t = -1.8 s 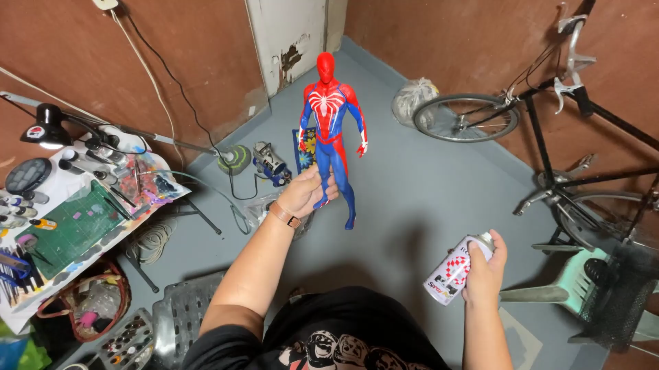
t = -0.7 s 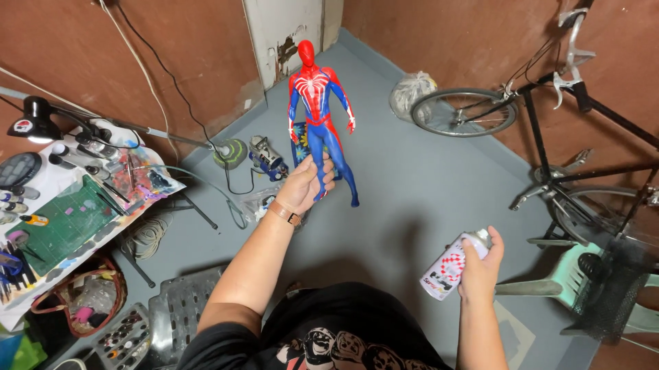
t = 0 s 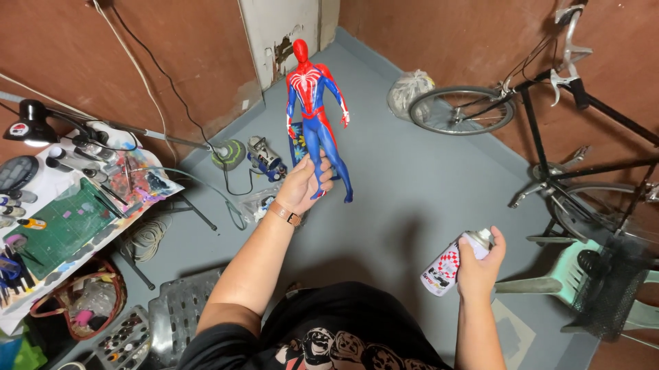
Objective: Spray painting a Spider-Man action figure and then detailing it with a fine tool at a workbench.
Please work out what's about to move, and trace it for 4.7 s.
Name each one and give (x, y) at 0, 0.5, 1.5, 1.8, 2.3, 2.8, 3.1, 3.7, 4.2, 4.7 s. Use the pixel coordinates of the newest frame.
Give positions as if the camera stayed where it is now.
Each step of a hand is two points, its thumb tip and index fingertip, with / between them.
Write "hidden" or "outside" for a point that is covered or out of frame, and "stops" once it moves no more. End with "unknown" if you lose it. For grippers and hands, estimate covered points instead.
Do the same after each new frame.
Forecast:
red and blue Spider-Man action figure: (314, 115) (319, 120) (314, 121) (316, 123) (316, 131) (327, 131) (331, 132) (334, 132) (332, 132) (329, 131)
left hand: (311, 159)/(323, 154) (315, 166)/(319, 168) (314, 175)/(323, 168) (311, 177)/(323, 172) (311, 174)/(323, 179) (315, 174)/(331, 182) (317, 177)/(333, 187) (320, 177)/(335, 187) (318, 177)/(332, 187) (316, 174)/(331, 181)
right hand: (460, 240)/(492, 229) (460, 236)/(484, 226) (455, 236)/(483, 224) (454, 243)/(483, 229) (451, 241)/(481, 227) (450, 242)/(476, 227) stops

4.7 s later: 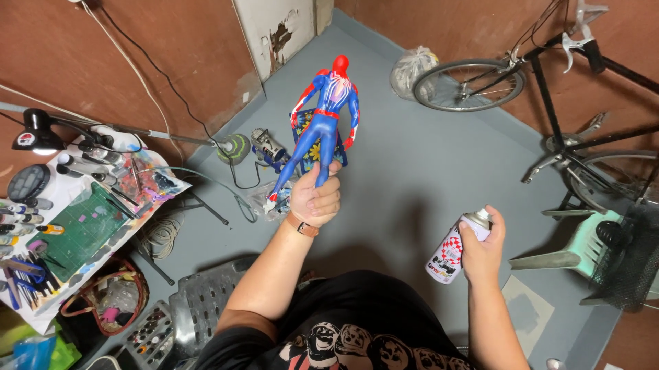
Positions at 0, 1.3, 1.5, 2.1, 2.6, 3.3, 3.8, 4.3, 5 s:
red and blue Spider-Man action figure: (326, 117) (314, 116) (317, 111) (336, 125) (350, 124) (348, 115) (334, 110) (325, 93) (329, 86)
white spray can with red checkered label: (456, 249) (458, 251) (457, 249) (456, 246) (457, 245) (453, 239) (422, 209) (390, 155) (377, 194)
left hand: (317, 163)/(332, 169) (315, 182)/(322, 195) (333, 164)/(345, 169) (339, 169)/(342, 166) (346, 171)/(350, 167) (337, 156)/(343, 155) (331, 146)/(327, 140) (317, 129)/(312, 122) (320, 123)/(315, 117)
right hand: (458, 226)/(484, 210) (466, 228)/(487, 213) (461, 226)/(485, 212) (458, 219)/(482, 206) (460, 220)/(484, 205) (454, 214)/(479, 196) (412, 197)/(440, 169) (372, 136)/(398, 106) (360, 181)/(372, 152)

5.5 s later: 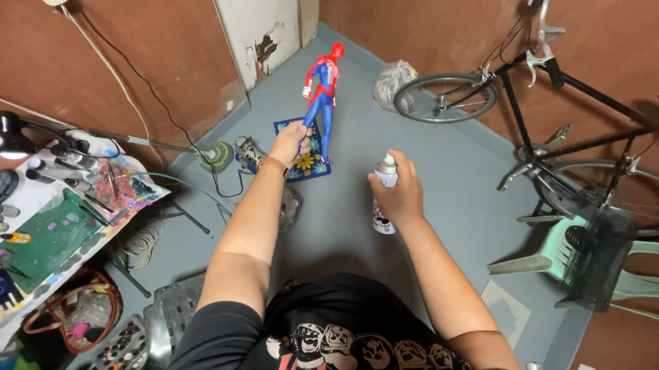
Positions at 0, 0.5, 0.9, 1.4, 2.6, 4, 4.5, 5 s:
red and blue Spider-Man action figure: (324, 95) (302, 96) (301, 101) (305, 100) (320, 117) (326, 123) (331, 123) (332, 120)
white spray can with red checkered label: (385, 194) (383, 181) (364, 188) (369, 197) (390, 194) (416, 204) (422, 207) (417, 205)
left hand: (304, 126)/(312, 127) (299, 139)/(301, 137) (299, 141)/(297, 143) (302, 141)/(305, 140) (308, 156)/(310, 159) (308, 160)/(314, 153) (314, 166)/(312, 157) (311, 155)/(302, 153)
right hand: (371, 179)/(390, 152) (369, 160)/(394, 132) (340, 170)/(358, 143) (350, 185)/(366, 153) (377, 179)/(399, 149) (408, 184)/(436, 159) stops

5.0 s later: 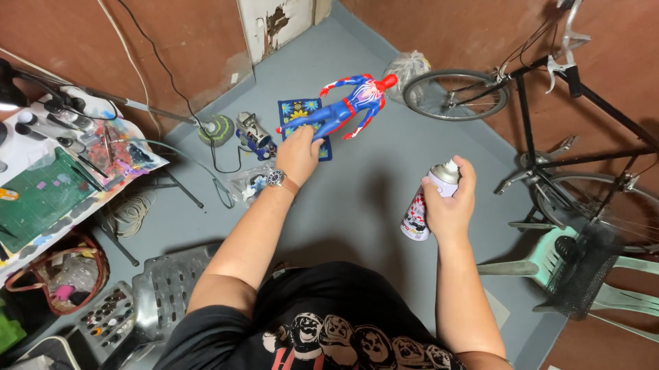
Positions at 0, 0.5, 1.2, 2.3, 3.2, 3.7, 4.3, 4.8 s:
red and blue Spider-Man action figure: (348, 106) (344, 102) (349, 86) (358, 91) (356, 93) (371, 102) (383, 111) (379, 133)
white spray can with red checkered label: (427, 202) (425, 201) (377, 182) (391, 159) (399, 191) (415, 193) (430, 247) (457, 276)
left hand: (322, 140)/(313, 137) (319, 138)/(310, 134) (325, 117)/(319, 118) (321, 117)/(323, 117) (328, 123)/(321, 126) (345, 132)/(336, 136) (360, 151)/(351, 147) (358, 175)/(348, 166)
right hand: (425, 181)/(455, 160) (420, 182)/(451, 160) (361, 163)/(383, 136) (377, 139)/(399, 114) (386, 176)/(411, 149) (402, 176)/(428, 150) (415, 236)/(443, 207) (447, 264)/(472, 242)

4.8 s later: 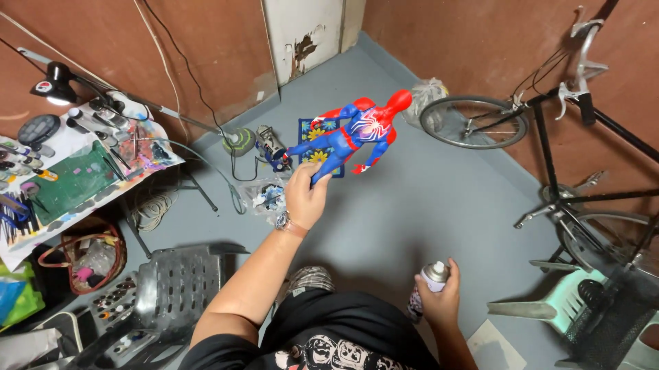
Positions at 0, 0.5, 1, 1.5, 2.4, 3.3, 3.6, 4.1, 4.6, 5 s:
red and blue Spider-Man action figure: (350, 139) (295, 156) (129, 231) (64, 306) (15, 239) outside outside outside outside outside
white spray can with red checkered label: (426, 291) (393, 268) (281, 237) (111, 187) (52, 159) (45, 163) stops
left hand: (327, 176)/(320, 168) (289, 199)/(284, 195) (158, 266)/(151, 265) (92, 327)/(83, 331) (44, 255)/(40, 265) outside outside outside outside (12, 313)/outside
right hand: (419, 278)/(450, 259) (387, 260)/(414, 238) (284, 245)/(295, 210) (122, 196)/(123, 160) (75, 173)/(59, 138) outside outside outside outside (131, 251)/(134, 250)

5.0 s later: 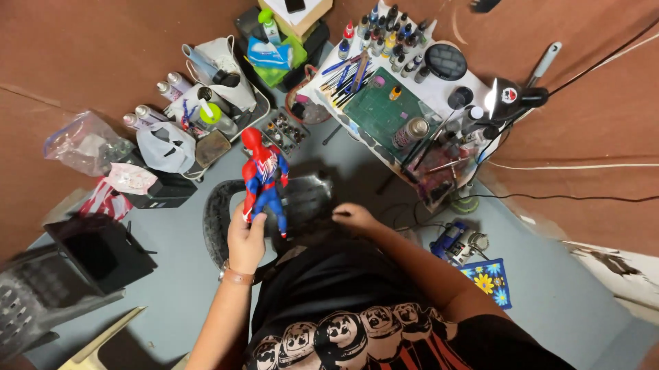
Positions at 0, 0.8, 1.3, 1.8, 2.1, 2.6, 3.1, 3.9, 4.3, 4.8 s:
red and blue Spider-Man action figure: (265, 185) (222, 189) (221, 192) (264, 185) (289, 187) (297, 199) (294, 197) (297, 192) stops
thin black tweezers: hidden hidden hidden (372, 85) (399, 107) (365, 155) (347, 157) (343, 148) stops
left hand: (263, 211)/(256, 197) (234, 217)/(247, 213) (235, 219)/(236, 209) (265, 216)/(263, 206) (274, 226)/(272, 201) (280, 236)/(274, 214) (277, 235)/(272, 214) (278, 230)/(273, 209) stops
right hand: (331, 218)/(333, 212) (367, 103)/(363, 99) (364, 105)/(363, 103) (378, 81)/(383, 76) (401, 113)/(403, 99) (378, 152)/(376, 134) (361, 154)/(358, 135) (353, 143)/(351, 130) stops

